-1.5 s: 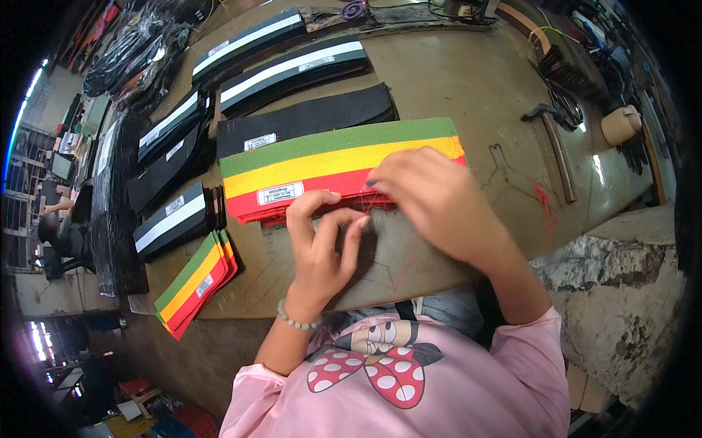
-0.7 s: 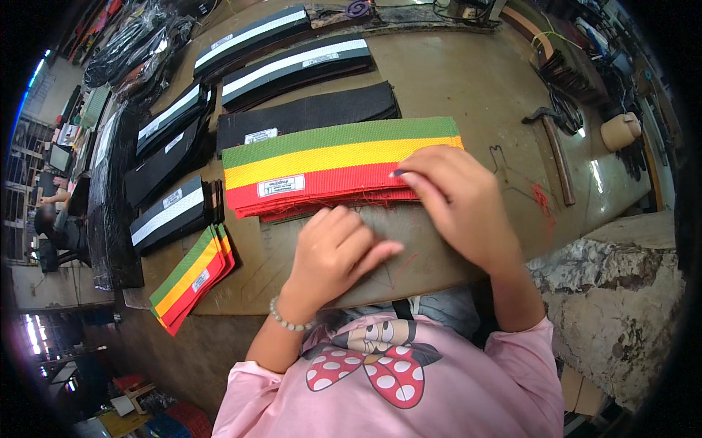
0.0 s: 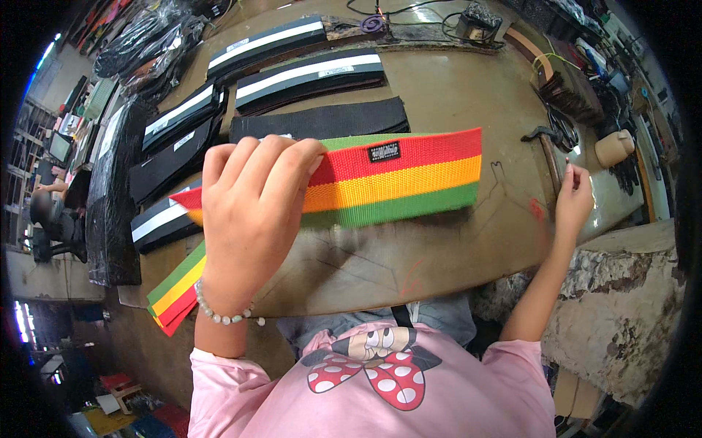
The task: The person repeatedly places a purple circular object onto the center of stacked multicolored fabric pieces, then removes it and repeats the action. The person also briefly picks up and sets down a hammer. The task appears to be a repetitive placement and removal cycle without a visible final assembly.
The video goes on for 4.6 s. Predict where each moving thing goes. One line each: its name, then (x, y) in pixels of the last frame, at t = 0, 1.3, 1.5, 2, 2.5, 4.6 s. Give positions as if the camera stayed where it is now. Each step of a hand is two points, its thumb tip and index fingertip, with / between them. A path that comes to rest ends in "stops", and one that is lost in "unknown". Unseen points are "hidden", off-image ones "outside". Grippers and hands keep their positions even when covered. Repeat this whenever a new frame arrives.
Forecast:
green, yellow and red striped webbing strap: (346, 188) (337, 195) (342, 194) (347, 192) (348, 192) (204, 268)
small purple incense coil piece: (567, 162) (382, 149) (343, 153) (280, 184) (287, 150) (523, 213)
left hand: (306, 165)/(305, 156) (388, 258)/(402, 234) (365, 269)/(366, 252) (272, 201)/(267, 200) (282, 183)/(277, 168) (185, 287)/(176, 253)
right hand: (568, 164)/(568, 164) (393, 150)/(394, 144) (355, 156)/(358, 149) (287, 183)/(288, 176) (295, 150)/(298, 146) (527, 217)/(527, 211)

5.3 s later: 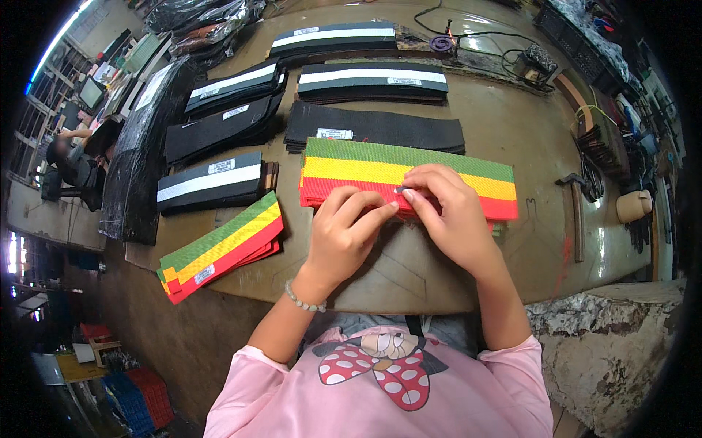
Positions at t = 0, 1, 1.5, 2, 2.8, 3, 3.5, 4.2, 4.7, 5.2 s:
small purple incense coil piece: (399, 189) (390, 181) (369, 199) (376, 197) (388, 190) (468, 177) (441, 192) (429, 190) (433, 205) (434, 207)
left hand: (379, 217)/(391, 204) (369, 207)/(365, 196) (353, 206)/(350, 197) (379, 249)/(364, 241) (368, 232)/(359, 233) (410, 247)/(405, 238) (422, 207)/(417, 199) (407, 192)/(401, 189) (413, 216)/(414, 205) (412, 214)/(414, 203)
right hand: (412, 193)/(413, 183) (398, 192)/(400, 184) (388, 209)/(381, 193) (387, 203)/(386, 192) (402, 203)/(403, 189) (472, 188)/(472, 178) (453, 201)/(454, 193) (442, 201)/(443, 193) (445, 212)/(446, 199) (444, 218)/(445, 202)

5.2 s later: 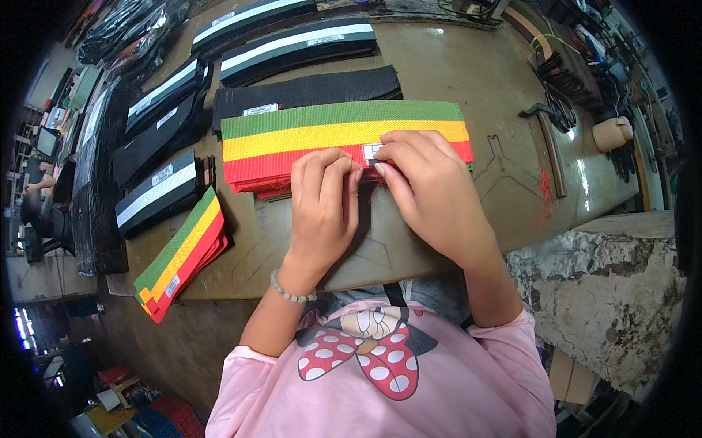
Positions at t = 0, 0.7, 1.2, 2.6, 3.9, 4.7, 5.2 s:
green, yellow and red striped webbing strap: (347, 137) (347, 137) (351, 133) (346, 154) (349, 155) (351, 150) (342, 156)
small purple incense coil piece: (373, 162) (559, 117) hidden (378, 103) (365, 118) (378, 99) (386, 96)
left hand: (352, 176)/(351, 163) (319, 184)/(314, 166) (286, 174)/(299, 153) (344, 122)/(334, 120) (343, 124)/(336, 120) (350, 119)/(342, 115) (431, 249)/(432, 223)
right hand: (387, 172)/(383, 154) (554, 128)/(555, 131) (568, 159)/(570, 166) (382, 109)/(385, 105) (376, 123)/(379, 118) (385, 103)/(389, 98) (390, 100)/(392, 96)

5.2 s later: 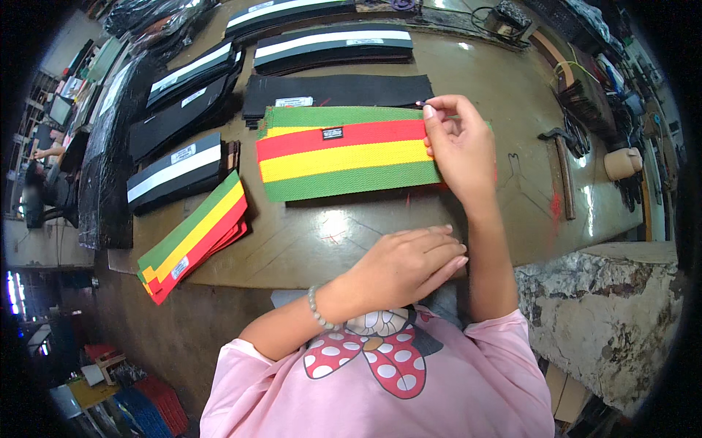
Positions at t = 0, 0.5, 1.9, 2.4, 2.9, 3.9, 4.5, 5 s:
green, yellow and red striped webbing strap: (367, 157) (375, 154) (371, 156) (372, 155) (374, 150) (202, 214) (209, 232) (209, 232)
small purple incense coil piece: (420, 104) (349, 121) (324, 132) (495, 102) (433, 191) (383, 235) (438, 95) (460, 27)
left hand: (449, 255)/(453, 231) (332, 126)/(323, 124) (310, 133)/(304, 130) (396, 258)/(402, 245) (328, 188)/(352, 157) (182, 214)/(180, 195) (429, 279)/(439, 253) (427, 292)/(447, 267)
right hand: (424, 109)/(426, 105) (360, 120)/(364, 114) (338, 137)/(332, 119) (496, 113)/(489, 110) (439, 204)/(441, 193) (398, 238)/(396, 234) (560, 202)/(559, 194) (461, 28)/(461, 26)

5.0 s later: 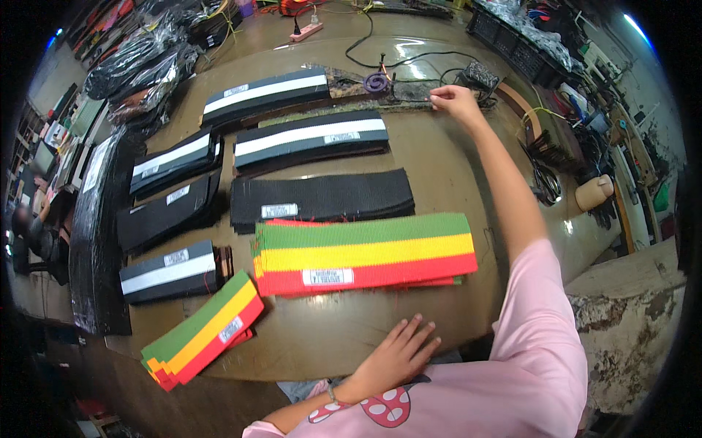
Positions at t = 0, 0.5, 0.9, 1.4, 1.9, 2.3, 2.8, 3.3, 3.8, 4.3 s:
small purple incense coil piece: (429, 96) (419, 93) (420, 94) (420, 97) (422, 91) (419, 93) (421, 93) (419, 94) (415, 94) (410, 83)
right hand: (430, 98)/(430, 95) (423, 93)/(420, 90) (424, 93)/(422, 90) (425, 97)/(421, 93) (422, 92)/(423, 88) (421, 93)/(421, 89) (422, 94)/(422, 90) (421, 95)/(421, 91) (418, 94)/(417, 90) (412, 88)/(409, 83)

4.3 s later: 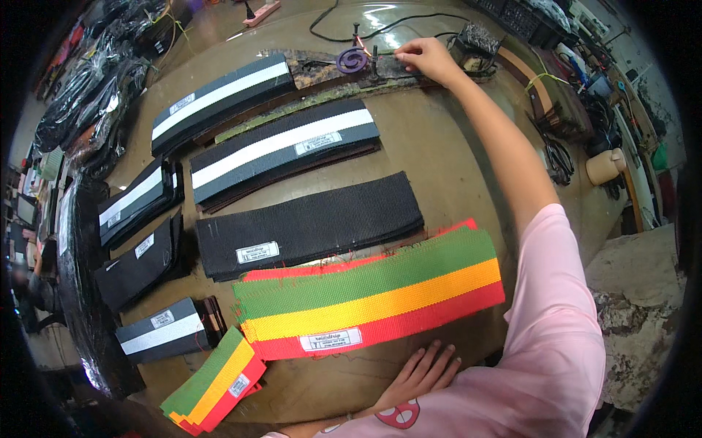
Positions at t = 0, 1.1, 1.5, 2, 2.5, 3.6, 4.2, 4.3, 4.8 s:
left hand: (447, 373)/(457, 356) (447, 377)/(456, 358) (448, 376)/(456, 356) (438, 373)/(455, 354) (441, 381)/(459, 368) (338, 256)/(339, 231) (347, 271)/(341, 245) (344, 276)/(337, 251) (352, 306)/(342, 281)
right hand: (396, 60)/(391, 54) (394, 62)/(386, 60) (389, 63)/(387, 59) (392, 65)/(384, 59) outside (288, 4)/(296, 4) (231, 31)/(238, 19) (241, 8)/outside (355, 58)/(346, 50)

